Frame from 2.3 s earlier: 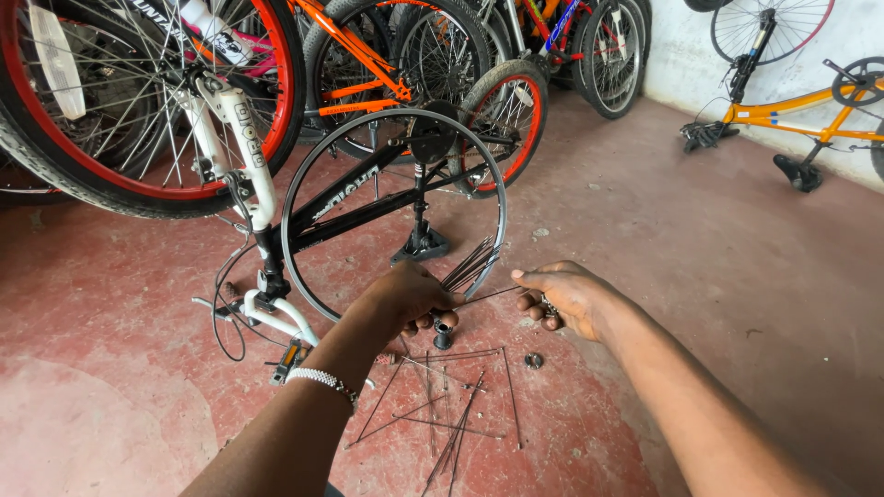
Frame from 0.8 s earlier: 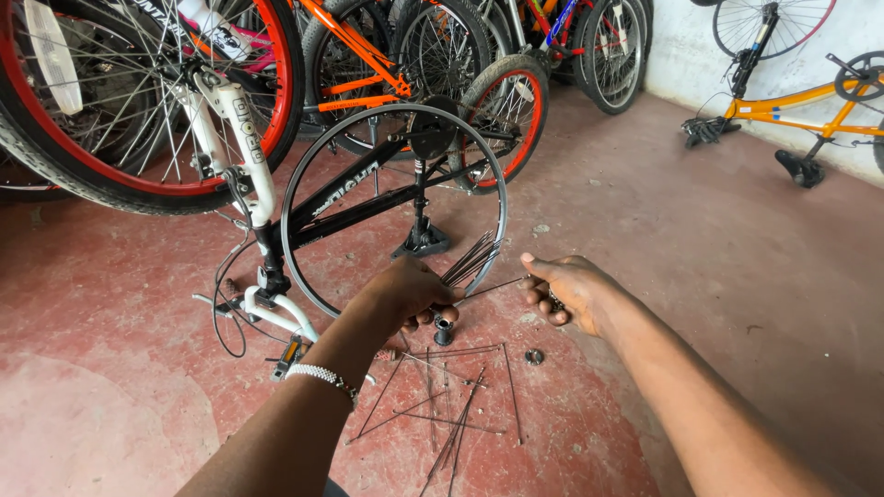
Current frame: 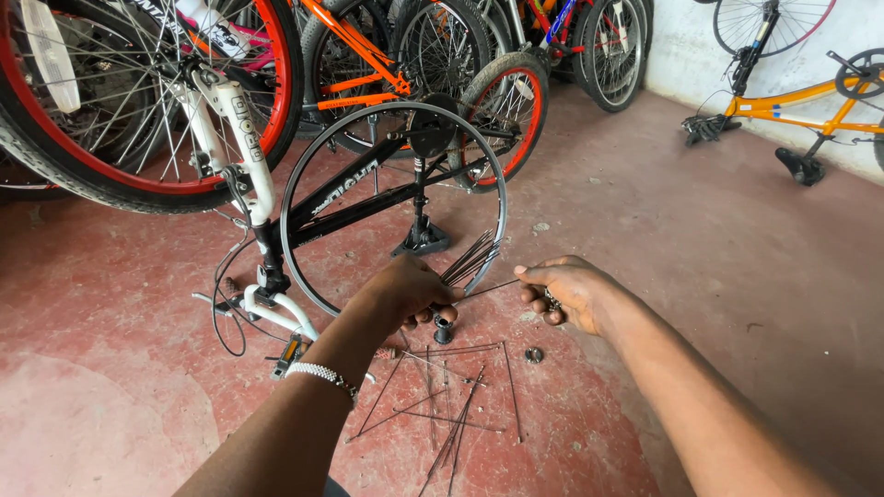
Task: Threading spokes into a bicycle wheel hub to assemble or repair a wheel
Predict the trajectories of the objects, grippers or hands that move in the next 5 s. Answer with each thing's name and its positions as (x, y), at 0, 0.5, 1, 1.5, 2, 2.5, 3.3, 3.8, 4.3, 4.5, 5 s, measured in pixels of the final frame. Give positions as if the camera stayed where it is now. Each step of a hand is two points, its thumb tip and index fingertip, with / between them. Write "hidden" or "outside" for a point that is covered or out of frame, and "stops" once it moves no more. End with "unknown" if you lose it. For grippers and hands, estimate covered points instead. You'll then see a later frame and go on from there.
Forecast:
right hand: (519, 273)/(524, 283) (518, 254)/(522, 287) (516, 272)/(513, 285) (517, 259)/(518, 287) (517, 276)/(520, 283) (518, 268)/(523, 286) (517, 269)/(522, 281) (514, 258)/(520, 285) (521, 259)/(521, 281) (519, 271)/(519, 279) (515, 267)/(519, 282)

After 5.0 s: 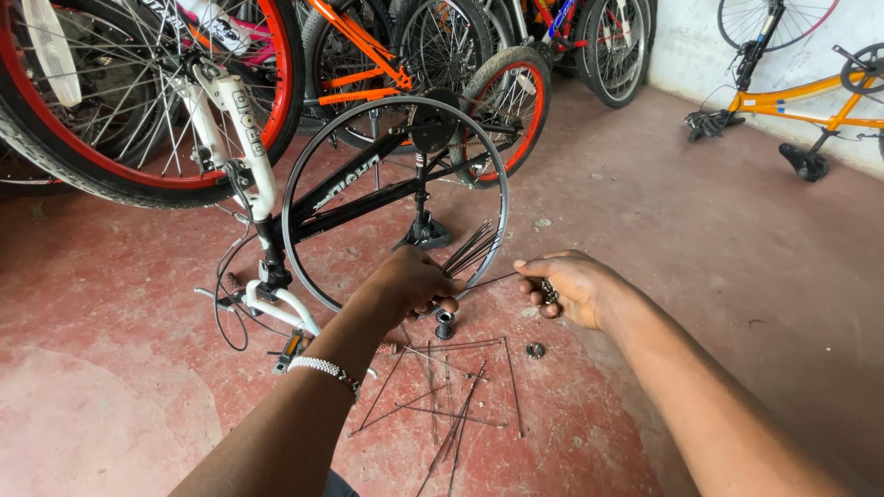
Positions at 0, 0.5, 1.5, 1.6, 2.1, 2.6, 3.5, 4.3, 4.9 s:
bundle of black spokes: (463, 254) (464, 254) (463, 256) (465, 255) (466, 251) (469, 250) (410, 249) (433, 259) (452, 258)
single black spoke: (479, 284) (481, 285) (480, 286) (481, 286) (483, 284) (487, 279) (497, 262) (501, 300) hidden
left hand: (459, 289)/(452, 285) (457, 290)/(453, 289) (460, 290)/(455, 288) (459, 290)/(455, 287) (454, 288)/(453, 284) (465, 291)/(462, 284) (409, 296)/(407, 291) (433, 278)/(434, 284) (452, 284)/(447, 288)
right hand: (517, 262)/(521, 278) (520, 263)/(523, 277) (520, 268)/(523, 273) (519, 270)/(524, 281) (523, 260)/(524, 276) (523, 252)/(532, 271) (580, 230)/(577, 244) (505, 270)/(514, 276) (481, 274)/(485, 291)

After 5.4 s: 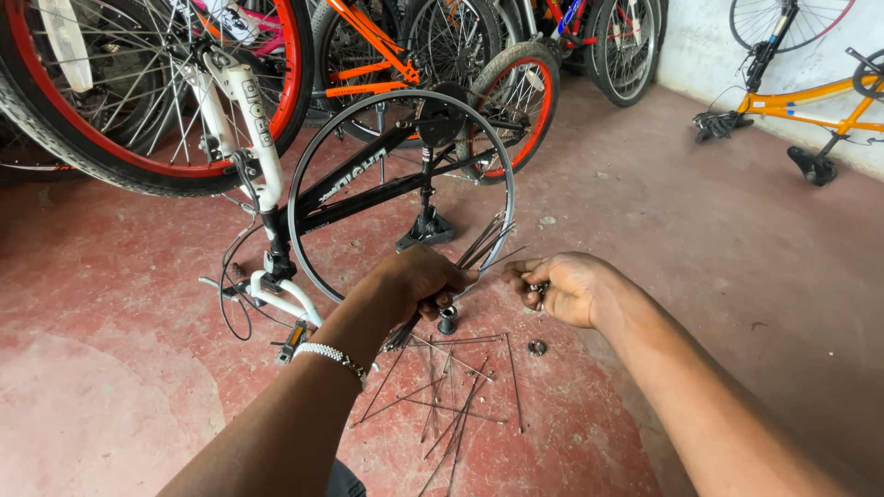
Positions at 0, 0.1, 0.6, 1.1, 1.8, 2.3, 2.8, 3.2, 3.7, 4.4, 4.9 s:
handful of metal spoke nipples: (537, 289) (540, 285) (549, 282) (562, 272) (561, 271) (559, 280) (562, 278) (559, 283) (560, 283) (560, 288) (557, 290)
right hand: (524, 283)/(506, 270) (523, 276)/(509, 271) (528, 264)/(522, 266) (539, 249)/(538, 249) (533, 246)/(532, 246) (528, 241)/(532, 268) (534, 244)/(538, 255) (531, 236)/(533, 265) (532, 247)/(535, 263) (527, 246)/(530, 266) (525, 249)/(529, 270)

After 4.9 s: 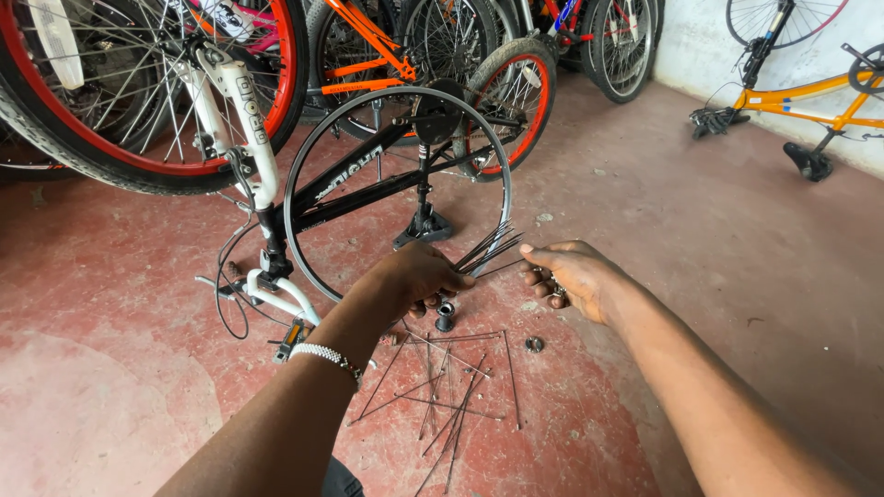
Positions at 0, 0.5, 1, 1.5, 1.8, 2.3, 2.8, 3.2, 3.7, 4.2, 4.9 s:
right hand: (522, 246)/(526, 267) (517, 255)/(520, 274) (523, 255)/(524, 271) (519, 255)/(522, 272) (520, 258)/(521, 274) (524, 259)/(523, 270) (528, 252)/(533, 262) (527, 240)/(534, 260) (532, 230)/(533, 258) (541, 223)/(542, 256) (533, 231)/(546, 262)

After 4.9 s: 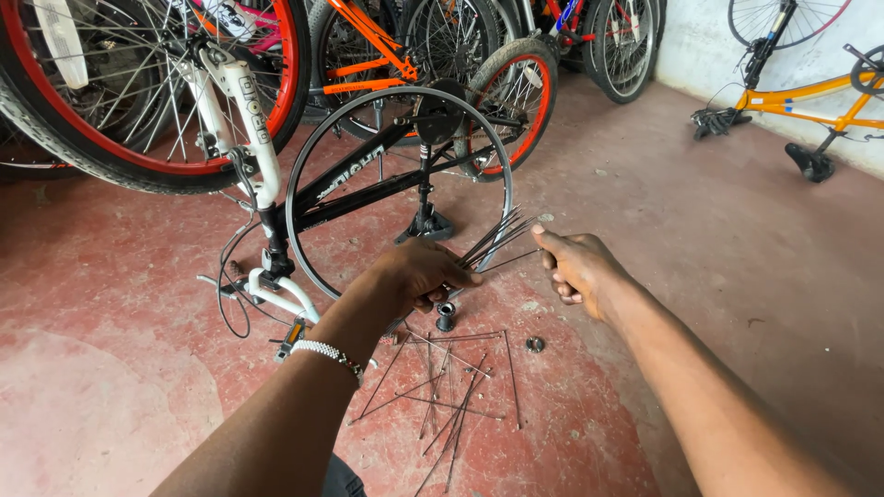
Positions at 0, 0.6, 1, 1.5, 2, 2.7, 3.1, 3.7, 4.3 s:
right hand: (534, 232)/(547, 262) (529, 231)/(537, 268) (534, 239)/(545, 256) (535, 230)/(541, 256) (529, 236)/(535, 262) (531, 232)/(533, 256) (535, 231)/(540, 264) (532, 230)/(533, 258) (526, 241)/(529, 259)

